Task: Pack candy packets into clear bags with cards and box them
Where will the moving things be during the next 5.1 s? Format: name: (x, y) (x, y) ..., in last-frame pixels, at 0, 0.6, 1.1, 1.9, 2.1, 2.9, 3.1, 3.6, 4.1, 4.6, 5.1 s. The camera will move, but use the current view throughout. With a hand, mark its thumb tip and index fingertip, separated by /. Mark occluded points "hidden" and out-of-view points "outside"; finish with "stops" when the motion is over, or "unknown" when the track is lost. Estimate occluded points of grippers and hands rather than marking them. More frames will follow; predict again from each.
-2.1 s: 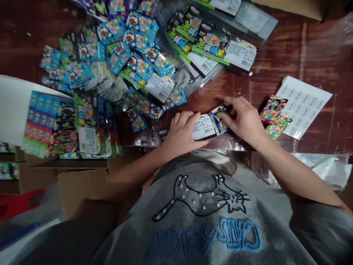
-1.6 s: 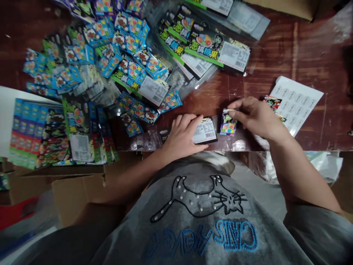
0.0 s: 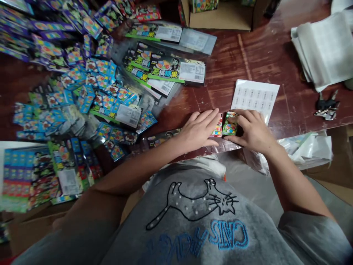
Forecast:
clear bag with green-black card: (168, 138) (172, 144) (170, 145) (175, 142) (175, 139) (173, 132) (180, 141) (185, 132) (183, 142) (183, 144) (191, 143)
red candy packet: (217, 125) (201, 132) (197, 137) hidden hidden hidden hidden hidden hidden hidden hidden
green candy packet: (230, 124) (212, 136) (208, 139) (202, 136) (199, 126) (198, 119) (197, 123) (184, 101) hidden hidden hidden
left hand: (215, 142)/(222, 119) (180, 153)/(178, 129) (178, 154)/(177, 130) (183, 152)/(183, 129) (183, 148)/(180, 123) (182, 142)/(175, 113) (187, 137)/(179, 113) (179, 111)/(181, 114) (171, 123)/(169, 116) (174, 119)/(175, 113) (192, 117)/(191, 119)
right hand: (224, 139)/(228, 121) (204, 146)/(199, 123) (200, 151)/(196, 133) (209, 145)/(194, 126) (206, 139)/(194, 117) (208, 130)/(191, 110) (211, 129)/(186, 113) (192, 113)/(185, 94) (193, 127)/(195, 114) (193, 123)/(193, 116) (201, 118)/(204, 123)

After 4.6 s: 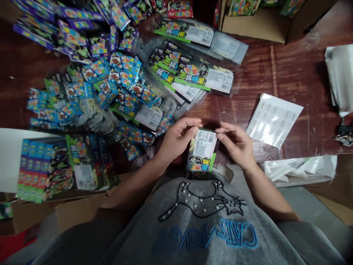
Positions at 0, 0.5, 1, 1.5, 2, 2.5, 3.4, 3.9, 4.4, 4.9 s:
clear bag with green-black card: (202, 153) (211, 154) (217, 145) (217, 145) (217, 145) (217, 145) (217, 145) (210, 156) (208, 162) (199, 119)
white sticker sheet: (274, 121) (274, 121) (274, 120) (277, 124) (273, 122) (279, 125) (264, 124) (269, 122) stops
left hand: (199, 129)/(200, 123) (219, 130)/(215, 130) (254, 118)/(271, 96) (280, 108)/(283, 99) (287, 95)/(250, 108) (287, 102)/(250, 113) (264, 105)/(250, 106) (213, 133)/(220, 133) (206, 143)/(212, 124) (179, 142)/(164, 111)
right hand: (219, 136)/(219, 128) (231, 134)/(228, 136) (276, 119)/(288, 102) (304, 117)/(302, 118) (313, 112)/(296, 121) (320, 117)/(320, 108) (321, 115)/outside (233, 136)/(240, 104) (213, 144)/(219, 112) (236, 150)/(262, 124)

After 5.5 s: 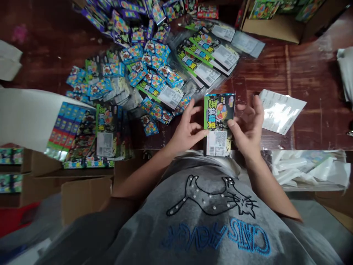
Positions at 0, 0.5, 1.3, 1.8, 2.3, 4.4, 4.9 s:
clear bag with green-black card: (219, 125) (212, 137) (208, 139) (210, 140) (210, 146) hidden hidden
stack of filled candy bags: (110, 132) (110, 132) (110, 132) (110, 132) (110, 132) (55, 162) (80, 135)
left hand: (207, 134)/(197, 102) (207, 135)/(204, 113) (207, 120)/(204, 118) (209, 121)/(206, 120) (210, 126)/(210, 125) unknown
right hand: (231, 123)/(257, 94) (222, 130)/(249, 97) (217, 120)/(237, 86) (217, 119)/(231, 85) (216, 129)/(217, 128) (53, 158)/(16, 143) (59, 138)/(26, 122)

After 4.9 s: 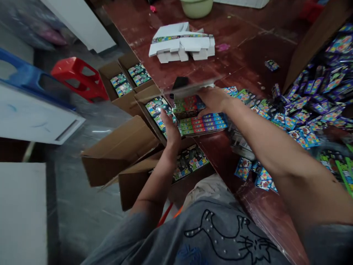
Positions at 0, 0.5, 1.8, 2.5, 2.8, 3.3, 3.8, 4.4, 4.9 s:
filled clear bag with green-black card: hidden hidden hidden (291, 225) (313, 254) (298, 239) (299, 242) (307, 248) (283, 236)
left hand: (162, 113)/(165, 105) (184, 108)/(180, 102) (196, 116)/(192, 111) (292, 226)/(296, 205) (298, 247)/(309, 228) (292, 240)/(307, 226) (302, 229)/(308, 211) (321, 249)/(331, 223) (294, 244)/(305, 224)
right hand: (195, 118)/(194, 96) (216, 102)/(214, 96) (222, 112)/(219, 105) (332, 246)/(321, 219) outside outside outside outside outside/(314, 247)

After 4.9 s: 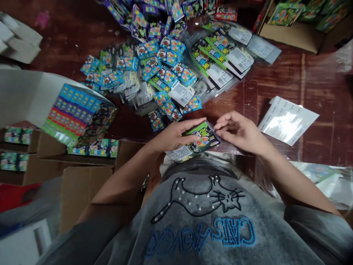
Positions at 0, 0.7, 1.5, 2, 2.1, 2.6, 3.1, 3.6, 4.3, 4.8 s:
filled clear bag with green-black card: (193, 142) (198, 147) (182, 140) (188, 144) (187, 144) (187, 145) (189, 155) (194, 151) (184, 147) (183, 142)
purple candy packet: (213, 131) (215, 141) (218, 122) stops
blue candy packet: hidden hidden hidden hidden hidden hidden hidden hidden (213, 145) (229, 119)
left hand: (201, 140)/(207, 119) (206, 162)/(209, 122) (195, 150)/(189, 117) (196, 151)/(200, 124) (196, 150)/(205, 127) (195, 151)/(208, 130) (199, 162)/(203, 133) (198, 161)/(201, 132) (190, 158)/(189, 131) (190, 150)/(185, 123)
right hand: (216, 134)/(213, 128) (211, 140)/(208, 137) (218, 122)/(221, 119) (203, 145)/(201, 146) (203, 149)/(201, 150) (212, 160)/(208, 166) (214, 166)/(209, 172) (208, 159)/(201, 148) (221, 145)/(222, 142) (224, 133)/(232, 106)

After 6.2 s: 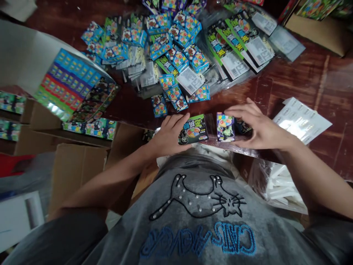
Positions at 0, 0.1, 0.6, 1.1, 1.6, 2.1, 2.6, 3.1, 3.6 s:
filled clear bag with green-black card: (183, 131) (184, 133) (188, 133) (191, 134) (189, 134) (193, 131) (209, 128) (210, 144) (209, 144)
purple candy packet: (225, 127) (225, 142) (215, 130) (216, 132) hidden hidden hidden hidden hidden
blue candy packet: (242, 125) (242, 125) (242, 125) (242, 125) (244, 120) (226, 131) (222, 103) (216, 123) hidden
left hand: (191, 146)/(191, 114) (190, 147)/(192, 115) (192, 148)/(195, 116) (193, 147)/(196, 116) (194, 148)/(196, 117) (198, 146)/(201, 115) (215, 131)/(203, 97) (210, 140)/(208, 116) (208, 123)/(206, 111)
right hand: (228, 146)/(218, 117) (233, 154)/(215, 129) (220, 146)/(207, 118) (220, 149)/(214, 113) (244, 136)/(236, 105) (224, 147)/(219, 119) (231, 124)/(237, 92) (219, 129)/(220, 121) (223, 130)/(224, 118)

